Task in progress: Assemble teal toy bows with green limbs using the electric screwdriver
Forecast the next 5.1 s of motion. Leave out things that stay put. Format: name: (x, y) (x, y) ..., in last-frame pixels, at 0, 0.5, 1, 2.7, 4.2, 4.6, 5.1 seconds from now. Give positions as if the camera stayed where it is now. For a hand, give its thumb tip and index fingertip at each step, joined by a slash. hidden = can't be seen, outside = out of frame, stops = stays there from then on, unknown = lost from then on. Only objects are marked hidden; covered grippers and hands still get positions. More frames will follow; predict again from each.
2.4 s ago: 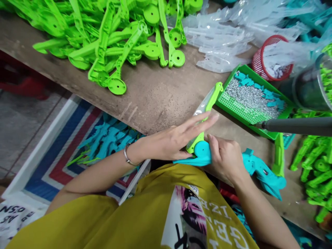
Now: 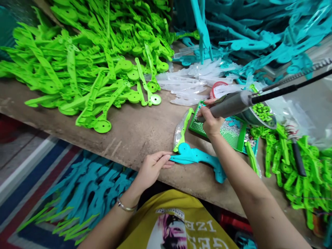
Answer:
teal toy bow with green limbs: (217, 166) (210, 168) (210, 169) (216, 168) (217, 174) (212, 167) (219, 169)
gray electric screwdriver: (228, 106) (234, 127) (241, 157) (238, 109) hidden (278, 135) (229, 140)
left hand: (172, 156)/(174, 155) (173, 156)/(175, 157) (172, 156)/(175, 158) (171, 156)/(174, 155) (171, 156)/(173, 157) (157, 152)/(154, 149) (199, 152)/(197, 154)

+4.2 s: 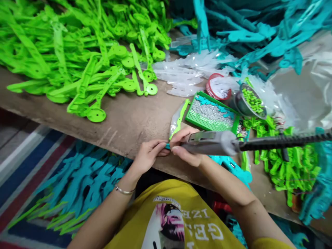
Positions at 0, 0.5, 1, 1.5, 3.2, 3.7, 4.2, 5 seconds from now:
teal toy bow with green limbs: (212, 159) (208, 155) (219, 155) (219, 159) (210, 155) (212, 155) (219, 157) (223, 165)
gray electric screwdriver: hidden (283, 125) (240, 132) (308, 161) hidden outside (324, 184) (261, 121)
left hand: (168, 144)/(169, 145) (153, 141)/(151, 139) (195, 140)/(193, 141) (215, 150)/(212, 150) (236, 182)/(249, 173) (236, 185)/(247, 170) (224, 172)/(233, 155) (243, 162)/(248, 129)

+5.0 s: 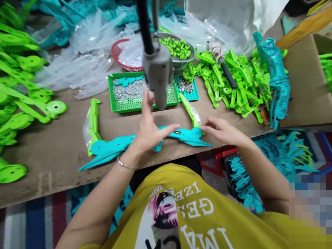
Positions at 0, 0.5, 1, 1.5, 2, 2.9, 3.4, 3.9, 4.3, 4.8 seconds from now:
gray electric screwdriver: (158, 75) (137, 70) (134, 68) (177, 96) (186, 86) (195, 58) (177, 64) (179, 55) (214, 81) (216, 118)
small teal plastic piece: hidden hidden hidden hidden hidden hidden (136, 115) (144, 126) hidden hidden
left hand: (178, 124)/(156, 90) (160, 98)/(152, 90) (157, 99)/(150, 91) (165, 118)/(171, 109) (159, 83)/(161, 79) (155, 76)/(155, 77) (134, 112)/(135, 112) (140, 125)/(145, 125) (170, 134)/(173, 134) (174, 137)/(177, 136)
right hand: (199, 128)/(204, 130) (205, 142)/(207, 150) (205, 145)/(210, 152) (169, 115)/(181, 80) (173, 104)/(178, 87) (166, 72)/(167, 66) (154, 70)/(155, 67) (155, 66)/(155, 60) (186, 96)/(188, 87) (189, 128)/(189, 120)

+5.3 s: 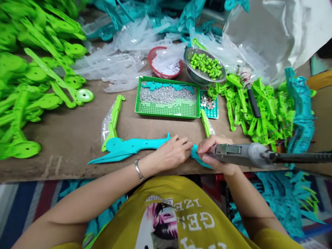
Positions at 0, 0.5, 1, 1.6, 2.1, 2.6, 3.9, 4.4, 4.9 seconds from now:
gray electric screwdriver: (239, 154) (222, 91) (211, 89) (242, 108) (232, 141) hidden (228, 134) (223, 140) (225, 147)
left hand: (189, 155)/(186, 154) (191, 160)/(195, 149) (190, 163)/(195, 151) (192, 166)/(196, 154) stops
right hand: (202, 161)/(203, 153) (194, 92)/(198, 87) (185, 93)/(188, 89) (201, 117)/(202, 109) (197, 145)/(199, 137) unknown

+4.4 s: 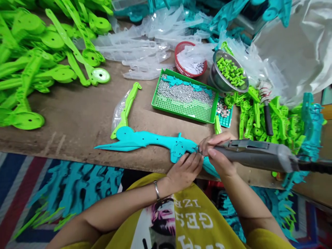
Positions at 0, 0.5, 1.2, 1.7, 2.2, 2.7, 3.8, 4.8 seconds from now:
teal toy bow with green limbs: (178, 148) (179, 148) (178, 147) (169, 142) (168, 142) (168, 142) (169, 142) (181, 140)
gray electric screwdriver: (252, 154) (252, 162) (254, 174) (280, 117) (243, 93) (263, 93) hidden (232, 90)
left hand: (198, 170)/(203, 158) (198, 170)/(203, 159) (198, 170)/(203, 159) (192, 161)/(195, 149) (191, 161)/(195, 150) (196, 163)/(196, 149) (197, 166)/(196, 151) (181, 154)/(177, 130)

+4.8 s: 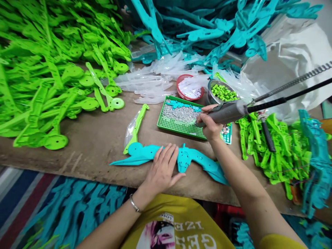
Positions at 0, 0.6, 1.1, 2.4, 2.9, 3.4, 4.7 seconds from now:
gray electric screwdriver: (226, 113) (231, 153) (221, 151) (256, 134) (238, 179) (242, 161) (225, 113)
left hand: (184, 172)/(180, 148) (185, 174)/(180, 149) (185, 174)/(179, 149) (186, 174)/(180, 148) (185, 174)/(180, 148) (186, 175)/(180, 150) (172, 97)/(178, 94)
right hand: (202, 114)/(205, 110) (194, 155)/(196, 146) (187, 155)/(191, 147) (218, 130)/(221, 124) (197, 177)/(200, 168) (200, 164)/(200, 154) (200, 114)/(204, 109)

